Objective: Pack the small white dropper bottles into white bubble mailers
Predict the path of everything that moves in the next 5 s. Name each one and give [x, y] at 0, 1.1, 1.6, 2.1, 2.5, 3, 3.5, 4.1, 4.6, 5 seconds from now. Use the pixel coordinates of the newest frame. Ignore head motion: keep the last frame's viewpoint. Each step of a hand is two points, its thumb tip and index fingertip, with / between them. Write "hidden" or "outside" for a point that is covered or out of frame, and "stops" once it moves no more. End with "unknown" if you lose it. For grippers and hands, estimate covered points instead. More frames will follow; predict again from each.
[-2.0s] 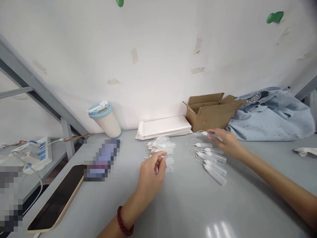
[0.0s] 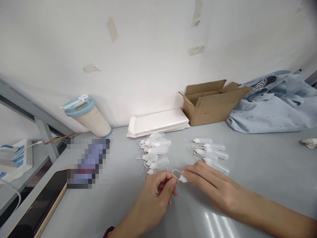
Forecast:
small white dropper bottle: [188, 179] [189, 178] [189, 179] [166, 151] [159, 178] [162, 183] [162, 180] stops
small white dropper bottle: [203, 141] [203, 141] [203, 141] [203, 141] [203, 141] [201, 141] [202, 139] [197, 145] [191, 164] [189, 169]
left hand: [177, 177]/[175, 194] [175, 174]/[177, 188] [177, 177]/[176, 189] [154, 155]/[152, 168] [148, 170]/[140, 183] [155, 186]/[152, 186] [164, 183]/[163, 182] [167, 170]/[166, 174] [168, 166]/[169, 176] [171, 172]/[174, 179]
right hand: [202, 182]/[182, 175] [200, 178]/[184, 175] [198, 181]/[185, 178] [200, 158]/[192, 151] [204, 150]/[198, 150] [210, 143]/[203, 145] [207, 140]/[200, 139] [207, 146]/[197, 141] [204, 167]/[191, 160] [203, 171]/[190, 164]

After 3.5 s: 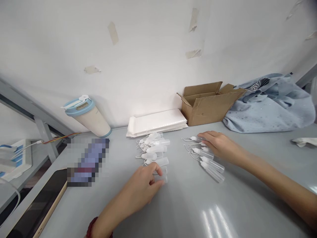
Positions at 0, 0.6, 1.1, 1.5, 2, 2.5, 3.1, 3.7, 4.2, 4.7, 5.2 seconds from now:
small white dropper bottle: [199, 139] [194, 144] [189, 162] [186, 166] [186, 166] [186, 166] [185, 171] [185, 175] [186, 169] [187, 176] [177, 171]
left hand: [162, 180]/[161, 180] [165, 168]/[164, 172] [166, 164]/[168, 173] [169, 170]/[172, 177] [169, 169]/[171, 176] [169, 169]/[171, 177] [170, 168]/[171, 178] [173, 173]/[173, 186] [168, 164]/[171, 173] [173, 170]/[171, 183] [162, 167]/[159, 179]
right hand: [204, 140]/[198, 139] [203, 145]/[194, 141] [200, 164]/[188, 157] [199, 168]/[187, 162] [199, 167]/[188, 162] [199, 168]/[188, 162] [195, 176]/[185, 168] [197, 180]/[185, 173] [195, 174]/[184, 167] [196, 178]/[183, 171] [193, 177]/[187, 164]

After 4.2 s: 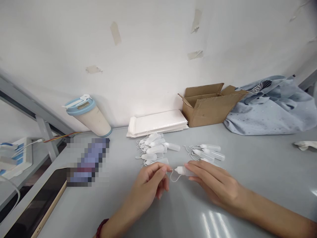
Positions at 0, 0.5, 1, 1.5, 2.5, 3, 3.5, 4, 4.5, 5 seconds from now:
small white dropper bottle: [187, 171] [187, 178] [177, 172] [160, 171] [160, 179] [159, 177] [156, 168] stops
small white dropper bottle: [212, 173] [212, 173] [212, 173] [212, 173] [210, 171] [205, 173] [200, 178] [202, 194] [199, 197] [198, 197]
left hand: [168, 165]/[171, 174] [173, 171]/[171, 184] [162, 168]/[159, 180] [148, 165]/[141, 178] [152, 176]/[146, 179] [156, 187]/[158, 178] [170, 184]/[168, 169] [174, 181]/[176, 180] [178, 189]/[183, 195] [179, 189]/[184, 197]
right hand: [196, 176]/[185, 168] [196, 180]/[184, 173] [194, 179]/[187, 166] [203, 162]/[215, 171] [208, 172]/[218, 177] [205, 173]/[209, 176] [196, 179]/[196, 178] [199, 194]/[205, 201] [199, 196]/[208, 205] [198, 195]/[207, 205]

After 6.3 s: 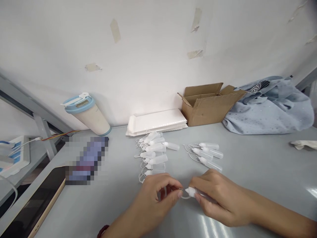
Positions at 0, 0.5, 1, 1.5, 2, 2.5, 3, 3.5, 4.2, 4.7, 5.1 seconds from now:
small white dropper bottle: [198, 194] [186, 176] [186, 178] [188, 174] [188, 179] [187, 177] [150, 137] [149, 135] stops
small white dropper bottle: [203, 153] [203, 153] [203, 153] [203, 153] [203, 153] [203, 153] [203, 153] [203, 153] [198, 157] [194, 179] [197, 187]
left hand: [181, 191]/[185, 197] [172, 175]/[173, 183] [171, 178]/[174, 188] [172, 177]/[173, 180] [173, 181]/[174, 191] [171, 178]/[173, 186] [141, 146]/[142, 147] [142, 145]/[140, 141] [157, 165]/[163, 159] [167, 174]/[174, 168] [172, 174]/[174, 185]
right hand: [196, 195]/[200, 205] [191, 180]/[184, 174] [191, 182]/[186, 182] [195, 178]/[186, 176] [192, 183]/[186, 181] [189, 183]/[185, 175] [197, 152]/[196, 147] [197, 154]/[197, 151] [194, 156]/[190, 153] [192, 172]/[184, 175] [192, 171]/[182, 170]

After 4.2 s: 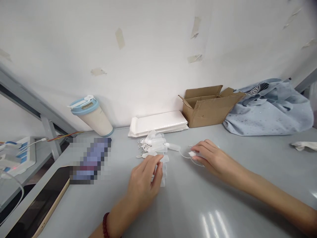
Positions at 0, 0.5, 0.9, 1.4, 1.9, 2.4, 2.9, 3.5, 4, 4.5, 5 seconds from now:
small white dropper bottle: [198, 157] [195, 177] [198, 185] [198, 184] [197, 185] [192, 180] [186, 174] [188, 171] [187, 174] [188, 176] [162, 168]
left hand: [159, 165]/[165, 159] [169, 174]/[175, 168] [173, 174]/[175, 185] [180, 178]/[180, 192] [181, 179]/[180, 194] [174, 176]/[176, 185] [170, 170]/[170, 183] [167, 166]/[170, 175] [173, 175]/[172, 186] [173, 174]/[173, 183] [151, 166]/[150, 176]
right hand: [195, 157]/[191, 154] [193, 171]/[185, 175] [193, 171]/[183, 170] [192, 173]/[183, 171] [191, 173]/[183, 172] [189, 183]/[184, 176] [188, 177]/[181, 176] [192, 176]/[182, 172] [191, 178]/[183, 179] [192, 179]/[183, 177] [204, 166]/[208, 164]

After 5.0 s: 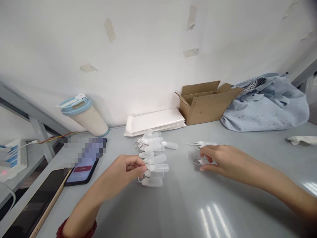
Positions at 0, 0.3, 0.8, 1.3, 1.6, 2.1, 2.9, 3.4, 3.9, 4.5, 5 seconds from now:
small white dropper bottle: [209, 163] [209, 164] [201, 167] [199, 180] [200, 184] [203, 182] [199, 187] [202, 193] [204, 217] [207, 224] [205, 223]
left hand: [148, 166]/[146, 176] [144, 166]/[140, 179] [160, 166]/[162, 164] [171, 177]/[175, 184] [175, 174]/[175, 185] [177, 175]/[173, 190] [177, 176]/[171, 193] [176, 177]/[171, 195] [175, 176]/[173, 185] [178, 176]/[177, 184] [177, 176]/[173, 183]
right hand: [201, 164]/[205, 161] [207, 165]/[207, 162] [196, 165]/[195, 168] [188, 175]/[186, 183] [187, 177]/[182, 184] [188, 179]/[184, 187] [187, 182]/[182, 188] [188, 182]/[183, 188] [183, 179]/[183, 184] [184, 172]/[186, 181] [183, 172]/[183, 179]

